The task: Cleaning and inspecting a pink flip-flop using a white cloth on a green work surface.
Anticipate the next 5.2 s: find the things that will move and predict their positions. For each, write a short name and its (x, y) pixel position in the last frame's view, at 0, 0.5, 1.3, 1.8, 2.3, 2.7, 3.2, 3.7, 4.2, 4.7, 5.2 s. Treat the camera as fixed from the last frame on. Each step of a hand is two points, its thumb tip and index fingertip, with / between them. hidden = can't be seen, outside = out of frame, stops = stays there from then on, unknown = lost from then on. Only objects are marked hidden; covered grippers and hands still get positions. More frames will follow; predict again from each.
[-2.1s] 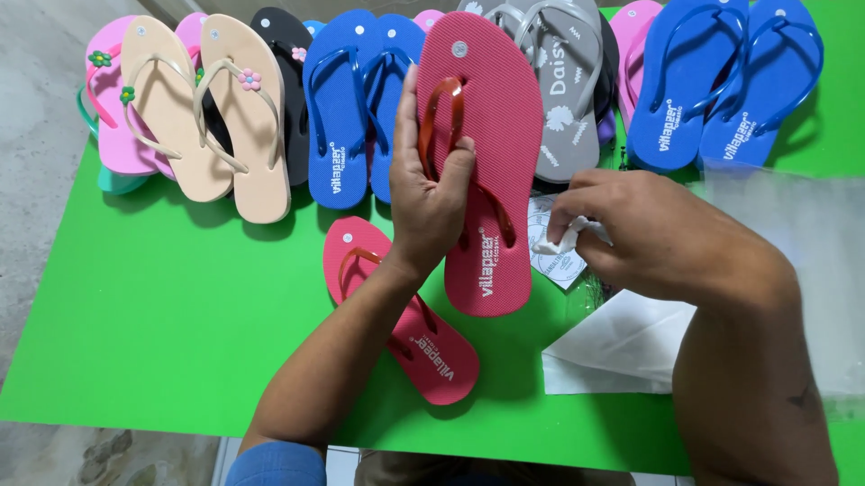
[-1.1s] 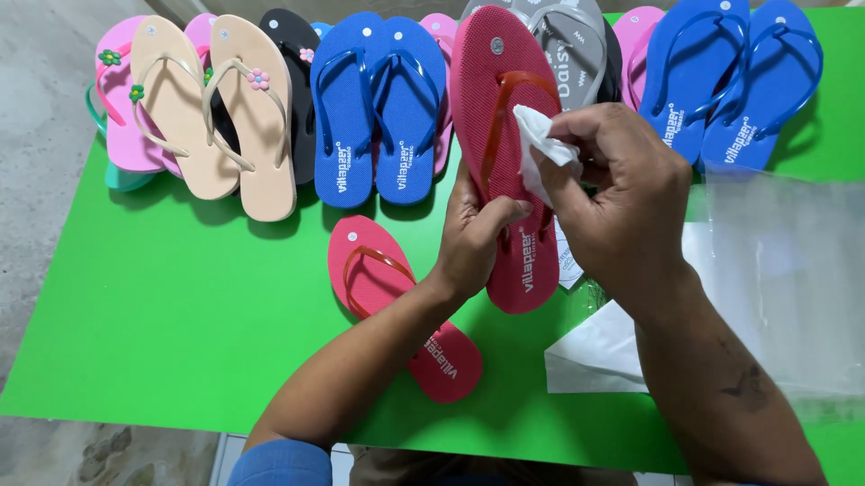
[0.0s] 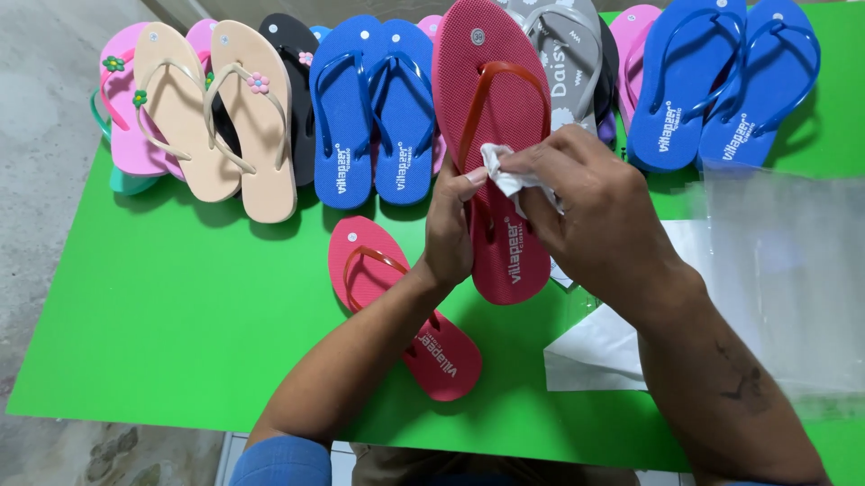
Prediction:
pink flip-flop: (496, 146) (479, 143) (500, 136) (566, 188) (553, 185) (546, 183) (527, 170) (509, 167) (506, 167) (500, 161) (456, 150)
crumpled white cloth: (511, 174) (518, 220) (531, 239) (643, 83) (556, 148) (564, 152) (551, 163) (602, 127) (512, 178) (524, 172) (513, 217)
left hand: (483, 170)/(495, 129) (452, 155)/(491, 114) (493, 148)/(524, 149) (588, 223)/(588, 216) (578, 223)/(575, 207) (579, 227)/(578, 192) (573, 217)/(553, 170) (510, 179)/(551, 197) (493, 170)/(530, 177) (473, 167)/(534, 172) (469, 151)/(505, 153)
right hand: (515, 180)/(500, 155) (522, 231)/(506, 214) (549, 243)/(527, 236) (647, 67)/(658, 67) (548, 140)/(558, 136) (570, 173)/(574, 154) (553, 174)/(559, 154) (622, 134)/(628, 119) (517, 188)/(504, 174) (531, 182)/(514, 163) (523, 229)/(512, 210)

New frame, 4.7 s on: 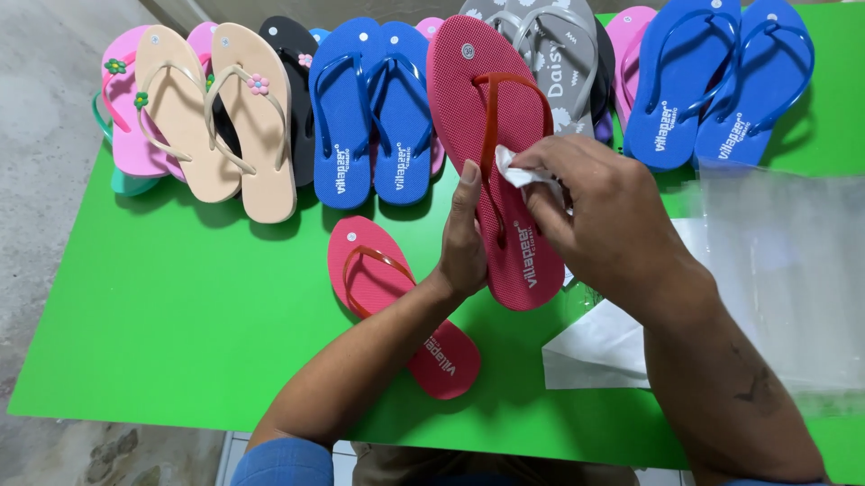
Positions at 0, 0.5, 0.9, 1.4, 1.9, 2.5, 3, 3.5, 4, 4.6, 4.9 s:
pink flip-flop: (497, 161) (454, 150) (441, 136) (416, 119) (444, 112) (441, 126) (443, 126) (372, 131) (373, 130) (443, 133) (515, 143)
crumpled white cloth: (522, 171) (511, 216) (503, 251) (527, 202) (516, 164) (550, 143) (540, 137) (481, 183) (516, 149) (508, 177) (572, 127)
left hand: (471, 166)/(532, 171) (467, 151)/(503, 153) (461, 143)/(493, 148) (413, 127)/(452, 98) (476, 137)/(473, 118) (469, 145)/(496, 150) (472, 147)/(493, 155) (409, 137)/(443, 126) (405, 133)/(434, 125) (435, 126)/(450, 131) (496, 158)/(503, 141)
right hand: (528, 181)/(511, 162) (521, 227)/(509, 209) (505, 259)/(495, 254) (531, 215)/(526, 197) (511, 172)/(519, 163) (522, 142)/(550, 136) (518, 130)/(553, 131) (457, 188)/(503, 185) (494, 154)/(528, 155) (488, 186)/(513, 174) (547, 130)/(581, 128)

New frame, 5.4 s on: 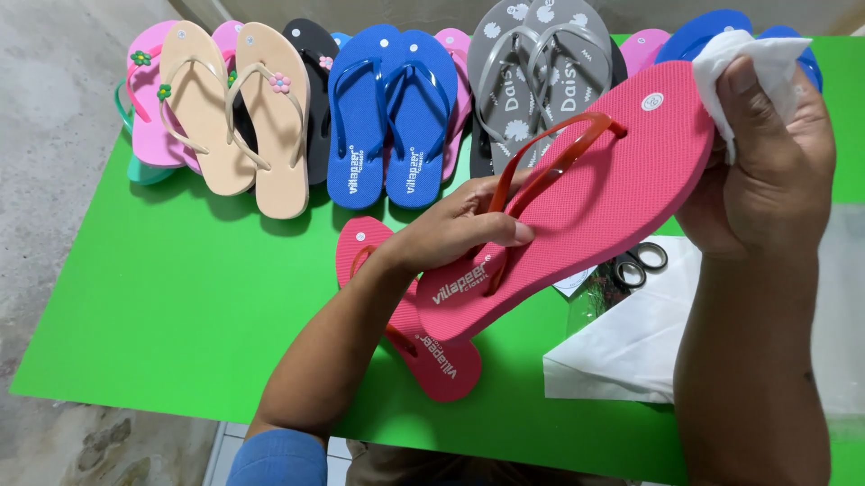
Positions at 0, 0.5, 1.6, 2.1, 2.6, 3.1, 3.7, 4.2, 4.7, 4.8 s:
pink flip-flop: (574, 200) (592, 249) (484, 126) (413, 111) (513, 172) (522, 196) (477, 156) (428, 143) (409, 123) (411, 123)
crumpled white cloth: (746, 74) (588, 127) (526, 160) (507, 194) (662, 86) (591, 126) (497, 236) (478, 276) (509, 242) (515, 215)
left hand: (530, 232)/(568, 189) (524, 266)/(553, 244) (466, 124)/(484, 126) (415, 96)/(447, 81) (488, 133)/(557, 181) (519, 148)/(525, 189) (497, 125)/(493, 144) (430, 88)/(454, 137) (382, 98)/(451, 90) (386, 105)/(454, 78)
right hand: (740, 62)/(735, 60) (594, 112)/(578, 145) (529, 166)/(525, 150) (501, 198)/(495, 182) (654, 69)/(656, 81) (570, 119)/(574, 112) (512, 238)/(482, 223) (490, 282)/(457, 272) (505, 246)/(491, 237) (506, 222)/(500, 209)

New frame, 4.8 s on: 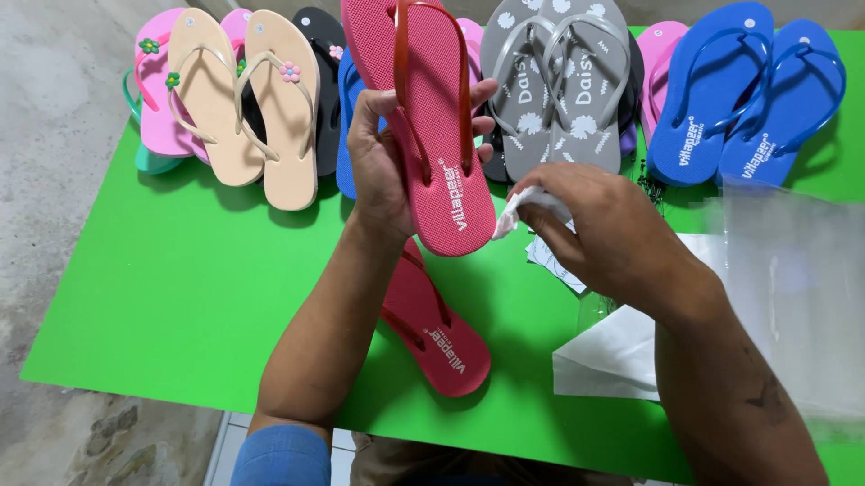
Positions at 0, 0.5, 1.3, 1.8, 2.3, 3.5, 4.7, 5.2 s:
pink flip-flop: (427, 113) (439, 118) (509, 131) (607, 134) (543, 200) (494, 292) stops
crumpled white cloth: (530, 209) (546, 228) (550, 236) (554, 242) stops
thin black loop fastener: hidden hidden hidden hidden hidden hidden (612, 180) (509, 230)
left hand: (400, 95)/(470, 68) (409, 94)/(457, 66) (471, 108)/(479, 104) (409, 203)/(411, 171) (374, 274)/(390, 244) outside (599, 186)/(613, 191) (512, 245)/(525, 236)
right hand: (520, 216)/(514, 203) (554, 234)/(564, 227) (552, 267)/(560, 105) (642, 129)/(669, 61) (584, 209)/(601, 151) (648, 174)/(652, 181) (616, 155)/(620, 127) (503, 211)/(505, 208)

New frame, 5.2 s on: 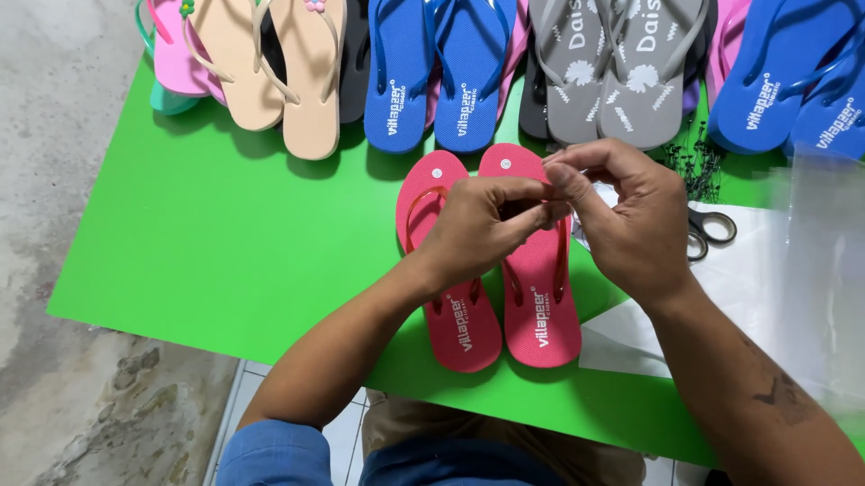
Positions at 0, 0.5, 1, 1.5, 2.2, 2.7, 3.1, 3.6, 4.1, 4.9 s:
thin black loop fastener: (554, 192) (499, 230) (488, 241) (499, 222) (507, 191) (507, 194) stops
left hand: (556, 209)/(570, 200) (465, 240)/(479, 228) (454, 231)/(458, 226) (480, 218)/(473, 222) (495, 199)/(498, 189) (500, 202)/(497, 191) (500, 203)/(497, 192) (499, 206)/(499, 195) (500, 206)/(500, 193) (502, 197)/(502, 194)
right hand: (552, 168)/(553, 166) (527, 234)/(523, 229) (515, 259)/(508, 249) (519, 208)/(531, 212) (519, 194)/(520, 186) (515, 198)/(518, 193) (512, 203)/(517, 197) stops

